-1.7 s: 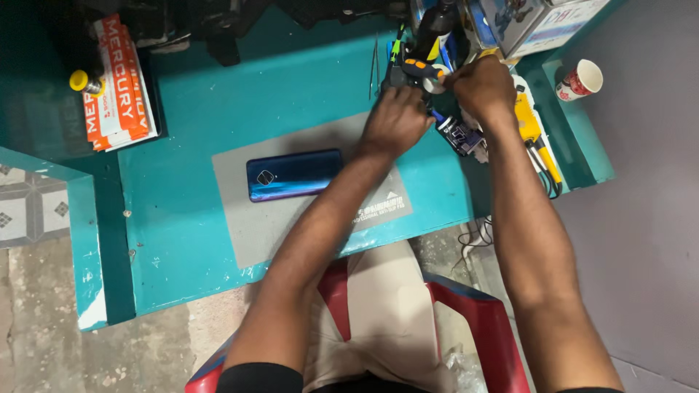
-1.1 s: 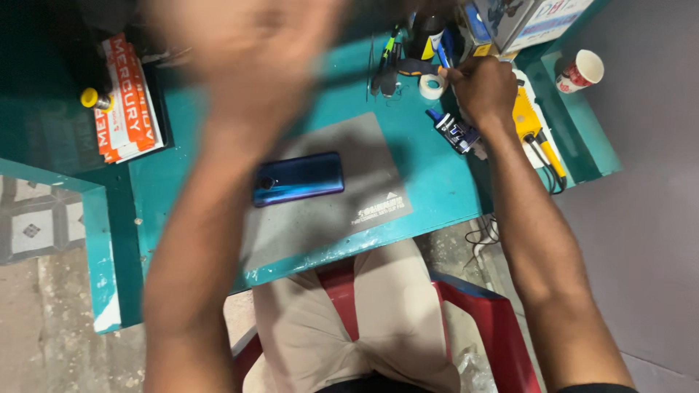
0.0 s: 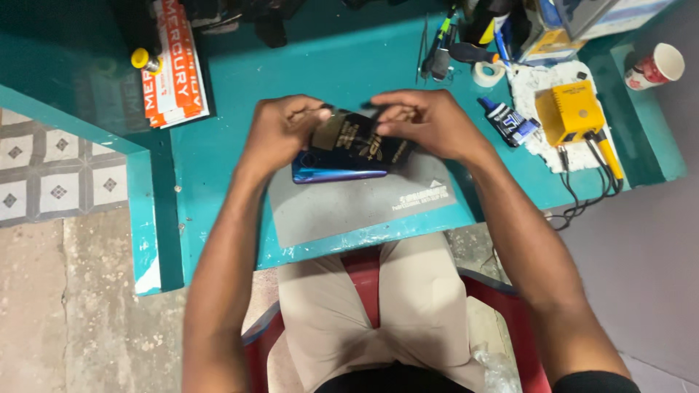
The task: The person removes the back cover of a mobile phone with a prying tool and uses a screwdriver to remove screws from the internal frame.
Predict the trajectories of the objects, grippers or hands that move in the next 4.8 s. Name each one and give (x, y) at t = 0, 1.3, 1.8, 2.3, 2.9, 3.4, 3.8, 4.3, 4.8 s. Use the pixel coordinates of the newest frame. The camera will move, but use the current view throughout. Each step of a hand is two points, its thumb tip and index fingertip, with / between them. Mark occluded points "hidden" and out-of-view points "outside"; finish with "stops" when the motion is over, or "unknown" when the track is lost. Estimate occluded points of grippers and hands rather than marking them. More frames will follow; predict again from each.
blue Vivo smartphone: (339, 167) (334, 111) (332, 137) (336, 134) (337, 136) (337, 135) (336, 131) (343, 144) (335, 174)
black plastic sheet with gold HD+ print: (360, 136) (415, 43) (451, 48) (461, 140) (457, 148) (452, 146) (433, 150) (463, 93) (435, 64)
left hand: (326, 114)/(327, 112) (358, 137)/(321, 102) (356, 148)/(345, 127) (356, 149)/(351, 134) (355, 148)/(349, 134) (355, 147)/(349, 133) (353, 144)/(343, 127) (356, 157)/(348, 144) (344, 169)/(348, 155)
right hand: (385, 129)/(376, 102) (395, 58)/(405, 32) (383, 105)/(385, 103) (390, 109)/(391, 101) (391, 117)/(390, 104) (397, 121)/(391, 102) (378, 120)/(380, 102) (396, 117)/(393, 108) (371, 113)/(376, 112)

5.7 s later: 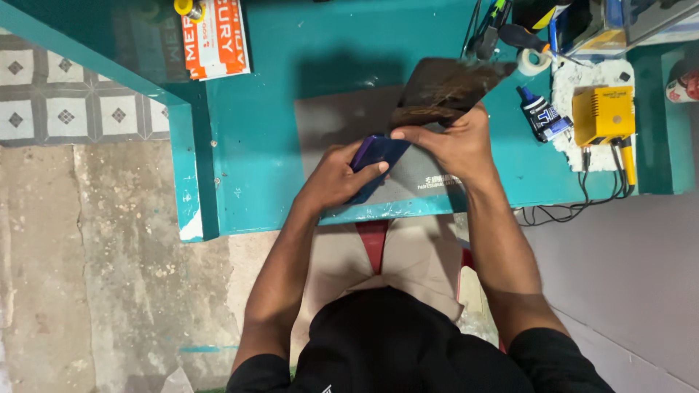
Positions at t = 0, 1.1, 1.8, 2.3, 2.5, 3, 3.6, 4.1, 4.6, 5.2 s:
blue Vivo smartphone: (374, 167) (374, 168) (374, 168) (374, 169) (373, 170) (354, 158) (337, 148) (335, 149) (333, 148) (331, 152)
black plastic sheet with gold HD+ print: (448, 92) (444, 121) (447, 119) (444, 128) (438, 132) (454, 87) (472, 132) (470, 143) (470, 149) (466, 159)
left hand: (385, 168)/(385, 157) (386, 168)/(385, 155) (385, 169)/(386, 154) (386, 169)/(385, 156) (386, 169)/(385, 153) (348, 138)/(364, 126) (326, 132)/(336, 118) (325, 134)/(332, 118) (326, 135)/(332, 117) (327, 143)/(318, 119)
right hand: (396, 135)/(404, 119) (397, 134)/(405, 117) (397, 134)/(406, 119) (395, 135)/(401, 122) (394, 142)/(397, 130) (418, 135)/(422, 128) (412, 177)/(414, 174) (410, 179)/(411, 177) (410, 175)/(412, 171) (406, 174)/(407, 171)

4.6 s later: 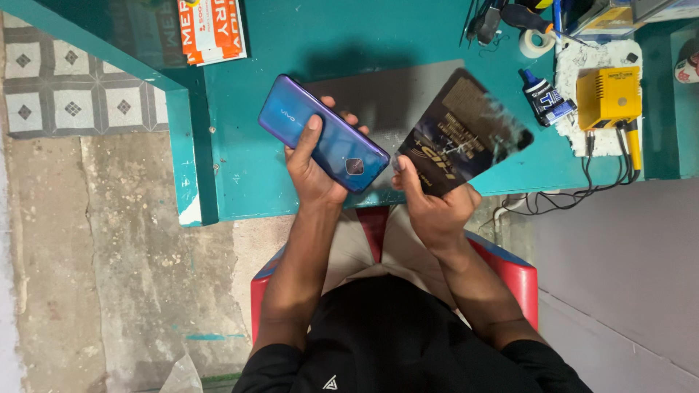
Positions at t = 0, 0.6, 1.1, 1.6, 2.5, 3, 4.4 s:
blue Vivo smartphone: (324, 133) (322, 137) (332, 140) (344, 145) (364, 160) (372, 165) (385, 186)
black plastic sheet with gold HD+ print: (464, 131) (461, 141) (460, 128) (456, 116) (456, 97) (467, 86) (423, 62)
left hand: (317, 119)/(323, 101) (317, 127)/(308, 103) (334, 129)/(335, 109) (351, 135)/(349, 116) (375, 150)/(376, 141) (386, 156)/(385, 142) (402, 186)/(398, 171)
right hand: (403, 159)/(405, 155) (399, 158)/(401, 154) (398, 162)/(405, 156) (407, 164)/(410, 168) (402, 149)/(406, 153) (410, 136)/(415, 143) (411, 127)/(420, 129)

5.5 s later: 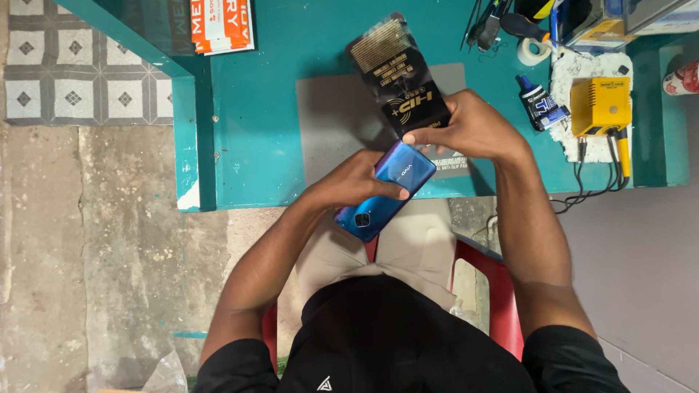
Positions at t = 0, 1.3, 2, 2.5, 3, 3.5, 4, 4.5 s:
blue Vivo smartphone: (386, 191) (347, 130) (348, 126) (355, 134) (353, 135) (348, 130) stops
black plastic sheet with gold HD+ print: (399, 76) (467, 139) (480, 125) (474, 105) (475, 110) (486, 136) (481, 153) (477, 147)
left hand: (402, 198)/(404, 177) (343, 117)/(337, 107) (344, 114)/(339, 103) (359, 125)/(360, 116) (354, 122)/(355, 114) (344, 114)/(341, 106) (339, 108)/(335, 99) (338, 107)/(334, 98)
right hand: (410, 144)/(422, 136) (416, 157)/(402, 168) (427, 134)/(409, 154) (423, 140)/(416, 159) (425, 147)/(421, 167) (424, 163)/(414, 172) (406, 168)/(403, 167) (407, 163)/(403, 162)

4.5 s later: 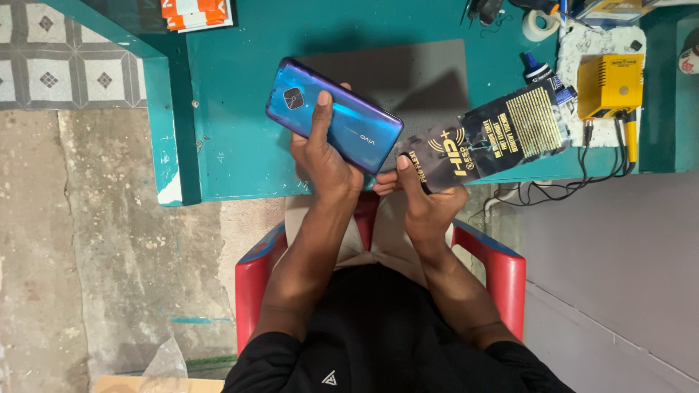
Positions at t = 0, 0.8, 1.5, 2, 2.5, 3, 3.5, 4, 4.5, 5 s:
blue Vivo smartphone: (334, 116) (333, 116) (334, 117) (334, 119) (332, 117) (310, 120) (319, 127) (328, 131) (368, 223) (369, 218)
black plastic sheet with gold HD+ print: (481, 139) (482, 139) (482, 140) (482, 140) (483, 131) (424, 124) (451, 184) (381, 178) (386, 215) (414, 210)
left hand: (325, 96)/(320, 84) (326, 98)/(318, 86) (327, 100)/(318, 88) (327, 103)/(320, 91) (315, 105)/(313, 89) (292, 108)/(291, 91) (314, 120)/(300, 94) (321, 150)/(328, 139) (379, 225)/(384, 210) (374, 232)/(370, 204)
right hand: (403, 157)/(398, 156) (406, 157)/(398, 158) (405, 156)/(398, 157) (407, 155)/(398, 157) (413, 152)/(400, 155) (443, 147)/(460, 130) (468, 144)/(461, 140) (383, 156)/(381, 149) (387, 205)/(381, 200) (426, 199)/(441, 189)

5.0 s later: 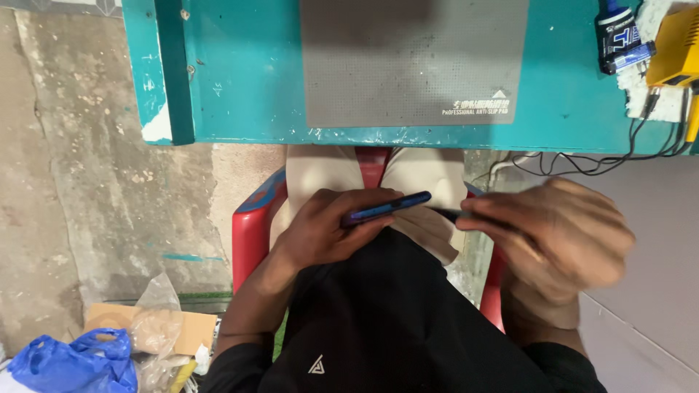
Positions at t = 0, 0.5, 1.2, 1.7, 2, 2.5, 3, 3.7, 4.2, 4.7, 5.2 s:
blue Vivo smartphone: (386, 207) (387, 213) (390, 215) (394, 216) (398, 218) (389, 220) (400, 236) (385, 239) (386, 194) (347, 133) (357, 140)
black plastic sheet with gold HD+ print: (450, 214) (445, 234) (454, 238) (456, 236) (457, 220) (449, 197) (449, 197) (418, 203) (474, 179) (417, 192) (415, 209)
left hand: (389, 223)/(389, 192) (384, 228)/(391, 194) (382, 230)/(390, 196) (384, 231)/(394, 199) (389, 233)/(403, 202) (391, 240)/(395, 210) (409, 253)/(408, 231) (404, 252)/(385, 239) (325, 167)/(387, 164) (371, 127)/(366, 110) (379, 134)/(373, 110)
right hand: (466, 202)/(488, 193) (453, 224)/(458, 221) (457, 219)/(464, 223) (459, 219)/(471, 225) (467, 207)/(471, 210) (432, 212)/(432, 194) (426, 185)/(432, 176) (411, 231)/(406, 205) (442, 185)/(452, 165) (401, 177)/(413, 166) (406, 177)/(413, 178)

